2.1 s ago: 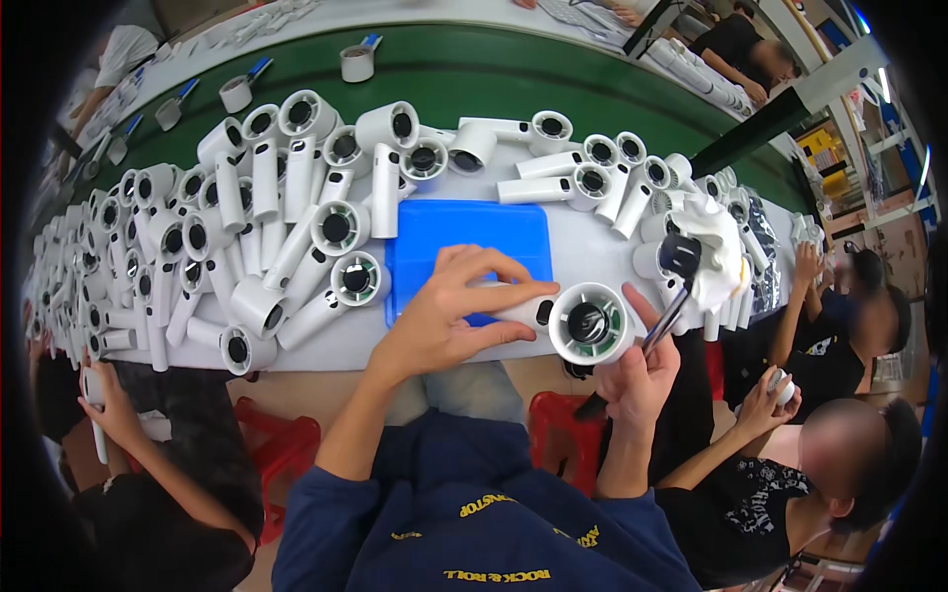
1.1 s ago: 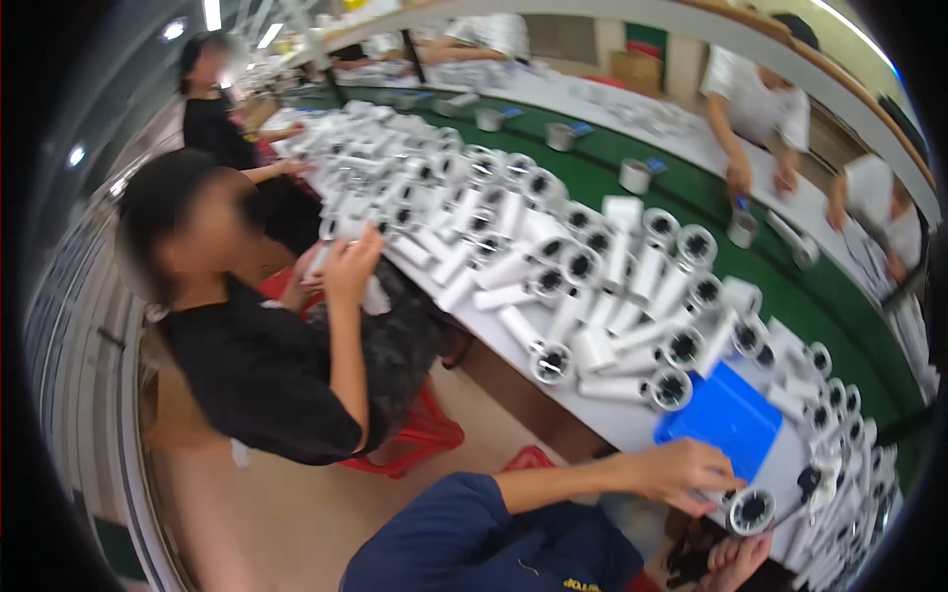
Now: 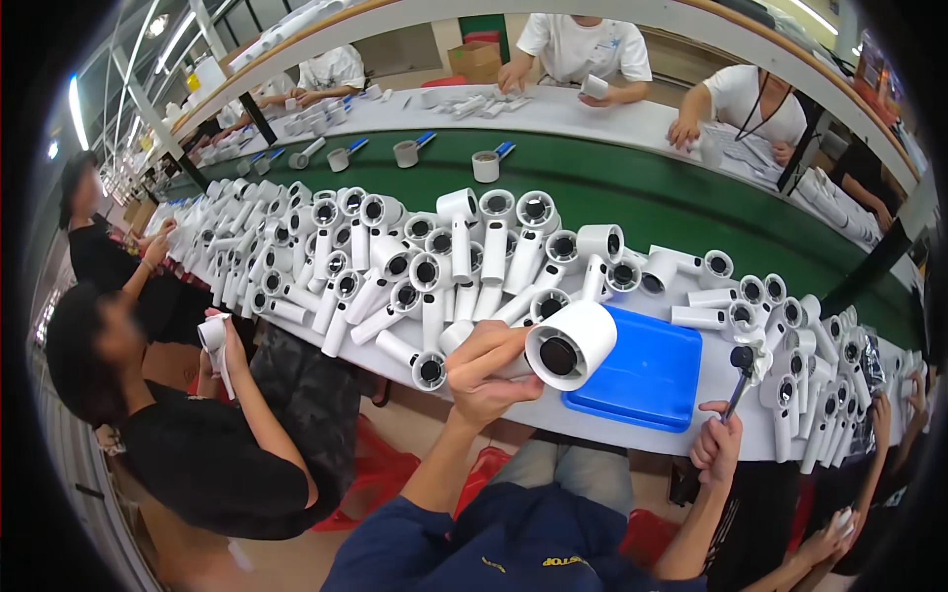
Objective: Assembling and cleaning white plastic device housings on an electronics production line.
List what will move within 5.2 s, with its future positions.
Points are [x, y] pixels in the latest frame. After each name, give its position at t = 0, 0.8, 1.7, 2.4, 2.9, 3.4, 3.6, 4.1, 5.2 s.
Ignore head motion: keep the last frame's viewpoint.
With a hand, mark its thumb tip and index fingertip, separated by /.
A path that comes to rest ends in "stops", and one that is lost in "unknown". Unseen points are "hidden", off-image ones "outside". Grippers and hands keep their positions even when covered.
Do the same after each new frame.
white hair dryer housing: [551, 349] [553, 324] [327, 349] [422, 365] [373, 339] [489, 252] [493, 231] [491, 243] [512, 282]
left hand: [544, 375]/[534, 332] [521, 354]/[528, 316] [329, 373]/[320, 353] [414, 388]/[407, 365] [379, 361]/[360, 334] [491, 279]/[472, 264] [504, 250]/[480, 241] [502, 267]/[474, 248] [485, 303]/[475, 285]

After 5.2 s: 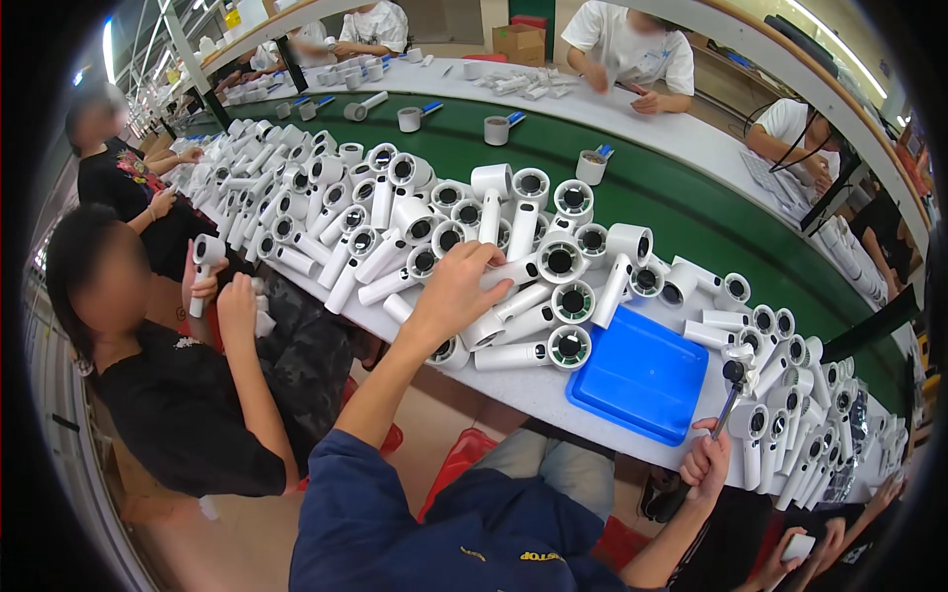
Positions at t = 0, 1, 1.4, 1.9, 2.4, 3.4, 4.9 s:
cloth-wrapped mallet: hidden [727, 437] [735, 532] [741, 511] [752, 467] [758, 465] [764, 446]
white hair dryer housing: [751, 440] [751, 440] [750, 438] [743, 421] [670, 469] [707, 402] [701, 397]
left hand: [507, 282]/[500, 262] [660, 358]/[667, 339] [739, 478]/[748, 467] [731, 456]/[737, 437] [648, 487]/[675, 458] [690, 414]/[696, 393] [687, 406]/[700, 384]

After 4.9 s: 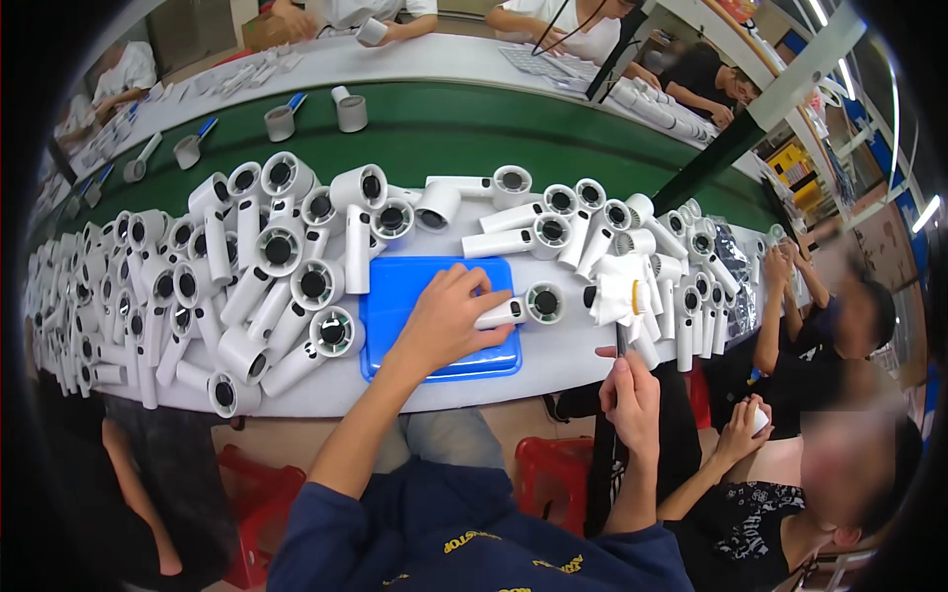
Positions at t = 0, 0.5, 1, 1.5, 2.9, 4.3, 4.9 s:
cloth-wrapped mallet: [621, 329] [603, 328] [628, 328] [607, 323] [604, 319] [635, 357] [575, 318]
white hair dryer housing: [518, 309] [525, 304] [526, 304] [531, 304] [525, 306] [497, 393] [483, 391]
left hand: [504, 327]/[507, 298] [515, 322]/[519, 293] [519, 322]/[522, 293] [521, 324]/[526, 296] [519, 322]/[524, 294] [493, 410]/[506, 360] [477, 422]/[477, 378]
right hand: [621, 358]/[598, 360] [605, 354]/[606, 384] [621, 356]/[616, 386] [619, 349]/[622, 377] [612, 344]/[620, 368] [579, 401]/[580, 354] [561, 355]/[544, 340]

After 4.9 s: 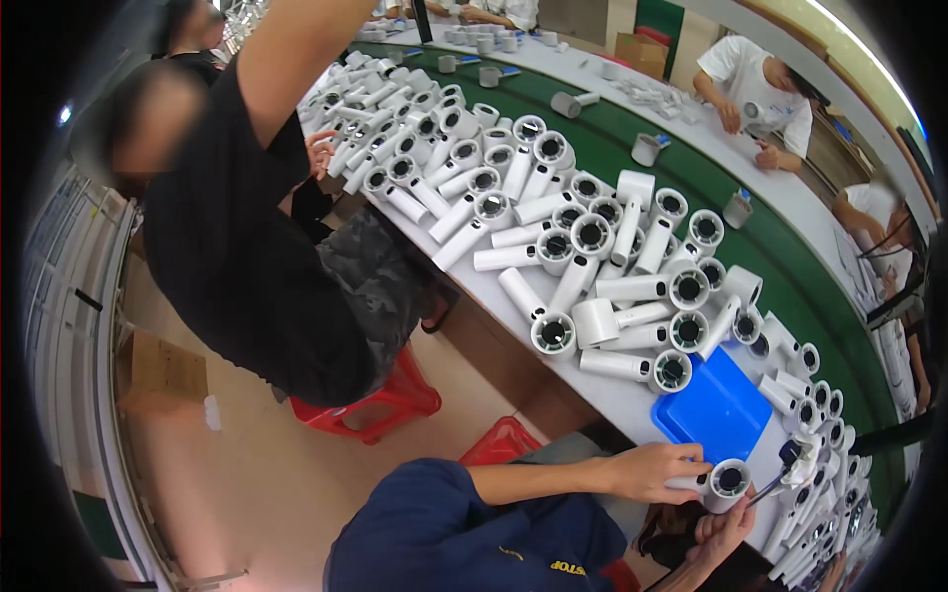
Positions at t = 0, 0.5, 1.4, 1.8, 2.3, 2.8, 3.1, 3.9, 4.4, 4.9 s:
cloth-wrapped mallet: [775, 481] [796, 461] [793, 451] [796, 441] [794, 449] [789, 451] [790, 449] [784, 453] stops
white hair dryer housing: [708, 482] [541, 290] [435, 167] [432, 168] [438, 174] [435, 172] [432, 170] [444, 175] stops
left hand: [687, 499]/[712, 471] [520, 335]/[523, 292] [453, 165]/[426, 155] [446, 173]/[426, 166] [454, 204]/[431, 184] [451, 205]/[431, 185] [444, 208]/[426, 186] [471, 249]/[467, 218] [626, 423]/[634, 411] unknown
right hand: [749, 498]/[744, 481] [784, 473]/[772, 460] [774, 468]/[761, 462] [773, 467]/[759, 461] [775, 467]/[760, 464] [773, 468]/[763, 466] [773, 466]/[762, 466] [767, 466]/[752, 471] stops

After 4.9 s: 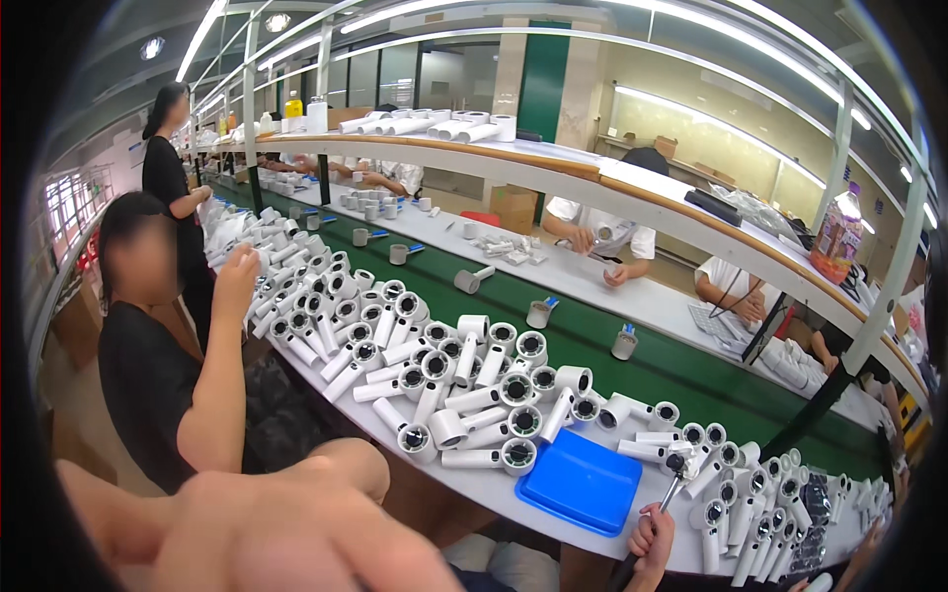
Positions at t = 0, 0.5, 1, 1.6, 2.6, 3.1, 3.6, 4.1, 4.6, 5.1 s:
cloth-wrapped mallet: [671, 488] [671, 489] [670, 489] [673, 495] outside [702, 579] [722, 547] [704, 543] [700, 558] [701, 544]
white hair dryer housing: [711, 531] [711, 531] [711, 531] [711, 531] [702, 532] [691, 523] [647, 544] [637, 548] [631, 539] [642, 524]
right hand: [659, 507]/[648, 515] [657, 507]/[646, 515] [655, 510]/[644, 518] [664, 508]/[646, 518] outside [680, 587]/[668, 588] [692, 562]/[688, 544] [667, 565]/[667, 535] [647, 572]/[669, 536] [682, 557]/[675, 543]

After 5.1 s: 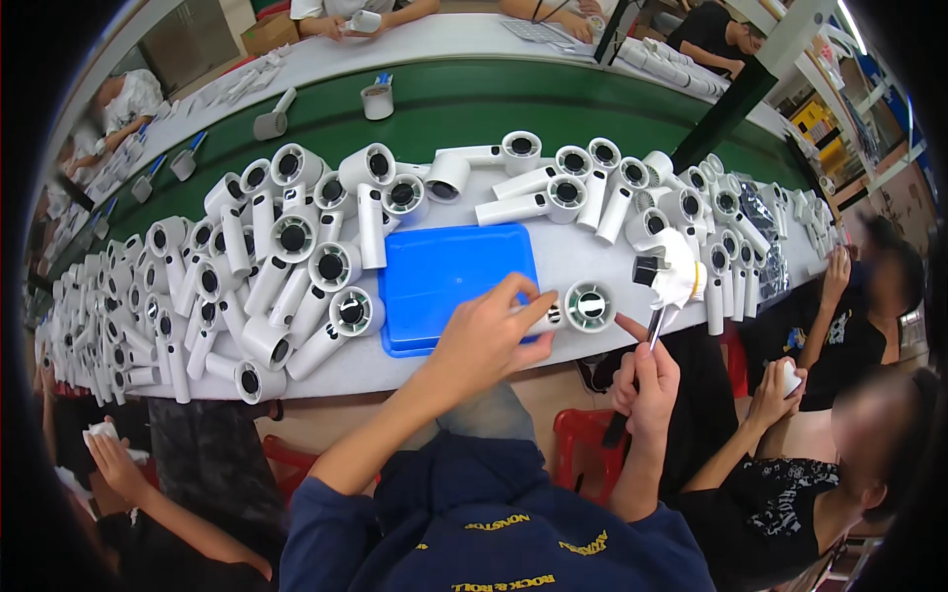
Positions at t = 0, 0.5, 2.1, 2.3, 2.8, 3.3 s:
cloth-wrapped mallet: [656, 317] [637, 294] [627, 282] [625, 279] [676, 265] [634, 300]
white hair dryer housing: [563, 312] [562, 277] [559, 285] [561, 278] [557, 281] [554, 283]
left hand: [546, 339]/[553, 300] [546, 295]/[551, 266] stops
right hand: [640, 344]/[619, 321] [643, 323]/[636, 344] [641, 309]/[651, 344] [636, 298]/[649, 329] [669, 300]/[667, 333] [646, 325]/[647, 354]

